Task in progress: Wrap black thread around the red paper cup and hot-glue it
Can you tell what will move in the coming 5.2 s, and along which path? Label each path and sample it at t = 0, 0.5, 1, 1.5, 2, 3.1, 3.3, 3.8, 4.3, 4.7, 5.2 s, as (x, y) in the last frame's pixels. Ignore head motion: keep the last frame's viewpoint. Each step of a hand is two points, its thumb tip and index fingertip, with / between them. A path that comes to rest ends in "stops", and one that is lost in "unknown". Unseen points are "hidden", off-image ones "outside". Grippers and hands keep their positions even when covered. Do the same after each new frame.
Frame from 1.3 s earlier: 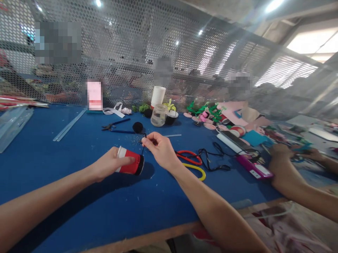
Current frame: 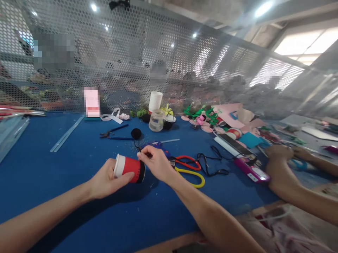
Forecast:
red paper cup: (129, 169) (128, 169) (130, 162) (123, 158) (123, 164) (123, 165) (121, 164) (118, 162) stops
blue hot glue gun: (160, 148) (160, 148) (160, 148) (160, 148) (160, 148) (153, 147) (153, 147) (151, 138) (150, 145) (150, 153) (149, 158)
black thread: (139, 149) (138, 150) (137, 147) (135, 147) (130, 149) (121, 149) stops
left hand: (135, 175)/(126, 181) (135, 176)/(126, 181) (134, 168)/(126, 173) (128, 163)/(129, 165) (129, 160)/(130, 164) (128, 161)/(129, 166) (127, 161)/(128, 165) (125, 158)/(125, 163) (125, 161)/(122, 169) (122, 160)/(119, 167) (122, 160)/(122, 166)
right hand: (138, 154)/(141, 158) (137, 154)/(140, 158) (140, 149)/(142, 154) (135, 153)/(140, 159) (141, 154)/(136, 151) (158, 149)/(160, 153) (158, 147)/(160, 152) (152, 147)/(152, 146) (147, 156)/(141, 156) (148, 162)/(151, 167) (147, 165)/(151, 169)

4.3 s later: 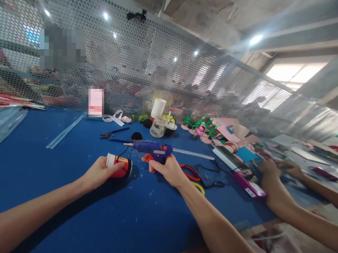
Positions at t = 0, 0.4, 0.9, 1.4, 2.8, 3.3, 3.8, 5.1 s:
blue hot glue gun: (153, 150) (153, 158) (151, 162) (150, 165) (149, 170) (150, 163) (151, 163) (150, 169)
right hand: (150, 161)/(144, 159) (150, 167)/(153, 172) (149, 170)/(152, 175) (149, 172)/(152, 177) (149, 174)/(148, 175) (149, 168)/(152, 175) (150, 169)/(154, 177) (151, 174)/(151, 179)

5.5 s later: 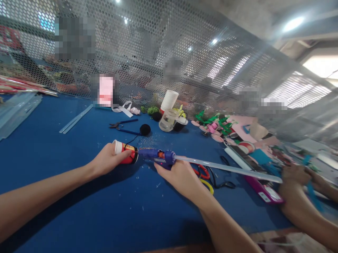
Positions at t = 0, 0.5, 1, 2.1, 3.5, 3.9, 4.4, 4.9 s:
red paper cup: (126, 153) (127, 154) (126, 152) (129, 155) (131, 161) stops
blue hot glue gun: (158, 156) (158, 154) (157, 159) (171, 147) stops
black thread: (133, 140) (133, 140) (133, 140) (135, 142) (144, 147) (143, 148) (143, 144) (142, 143)
left hand: (132, 151)/(128, 159) (133, 158)/(123, 164) (132, 150)/(127, 158) (134, 158)/(131, 164) (137, 163)/(134, 169) (134, 164)/(129, 170) stops
right hand: (158, 163)/(160, 169) (158, 161)/(162, 169) (158, 166)/(161, 173) (142, 143)/(143, 155) (142, 138)/(142, 146) (140, 142)/(141, 150) (137, 146)/(141, 153) (135, 147)/(140, 154)

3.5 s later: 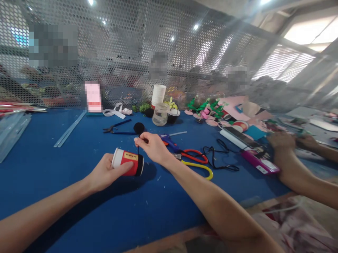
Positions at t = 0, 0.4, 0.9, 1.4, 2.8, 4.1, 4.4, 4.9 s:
red paper cup: (128, 162) (127, 161) (127, 162) (127, 163) (119, 154) (128, 162) (124, 156) (119, 154)
blue hot glue gun: (168, 142) (168, 142) (168, 142) (168, 142) (168, 142) (168, 142) (158, 139) (159, 134)
black thread: (138, 146) (138, 147) (137, 144) (137, 143) (133, 141) (130, 137) (129, 134) (129, 134)
left hand: (134, 163)/(132, 169) (131, 164)/(129, 171) (131, 166)/(127, 172) (132, 165)/(128, 172) (122, 141)/(130, 150) (134, 158)/(129, 168) (130, 150)/(126, 158) (125, 146)/(123, 154)
right hand: (135, 138)/(138, 146) (134, 142)/(137, 150) (132, 147)/(138, 153) (131, 148)/(137, 154) (132, 160)/(136, 163) (136, 151)/(123, 151) (165, 136)/(164, 135) (168, 142)/(167, 134)

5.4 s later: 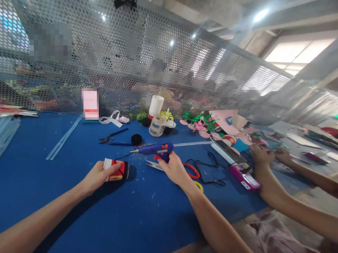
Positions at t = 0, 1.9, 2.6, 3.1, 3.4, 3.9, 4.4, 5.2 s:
blue hot glue gun: (156, 150) (147, 170) (146, 172) (146, 173) (146, 173) (146, 174) (147, 171) (147, 166)
left hand: (123, 164)/(120, 172) (125, 159)/(125, 165) stops
right hand: (160, 158)/(157, 154) (148, 175)/(148, 180) (148, 177)/(149, 182) (148, 177)/(150, 182) (148, 178)/(150, 183) (149, 179)/(151, 184) (150, 176)/(149, 180) (148, 172)/(152, 178)

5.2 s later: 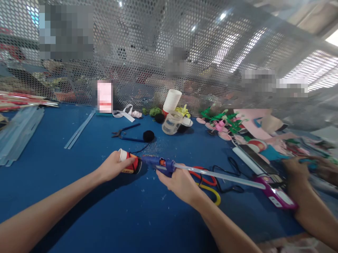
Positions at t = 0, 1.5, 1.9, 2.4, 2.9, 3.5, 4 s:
blue hot glue gun: (159, 164) (159, 172) (159, 172) (157, 173) (158, 172) (158, 163) (159, 172)
left hand: (136, 158)/(128, 167) (136, 158)/(130, 167) (135, 158)/(132, 165) (134, 157)/(135, 162) (134, 158)/(134, 164) (136, 160)/(125, 167) (135, 158)/(127, 167)
right hand: (159, 170)/(163, 178) (162, 175)/(160, 180) (163, 176)/(159, 180) (161, 179)/(163, 184) (162, 178)/(162, 183) (159, 168)/(161, 174) (162, 178)/(160, 181)

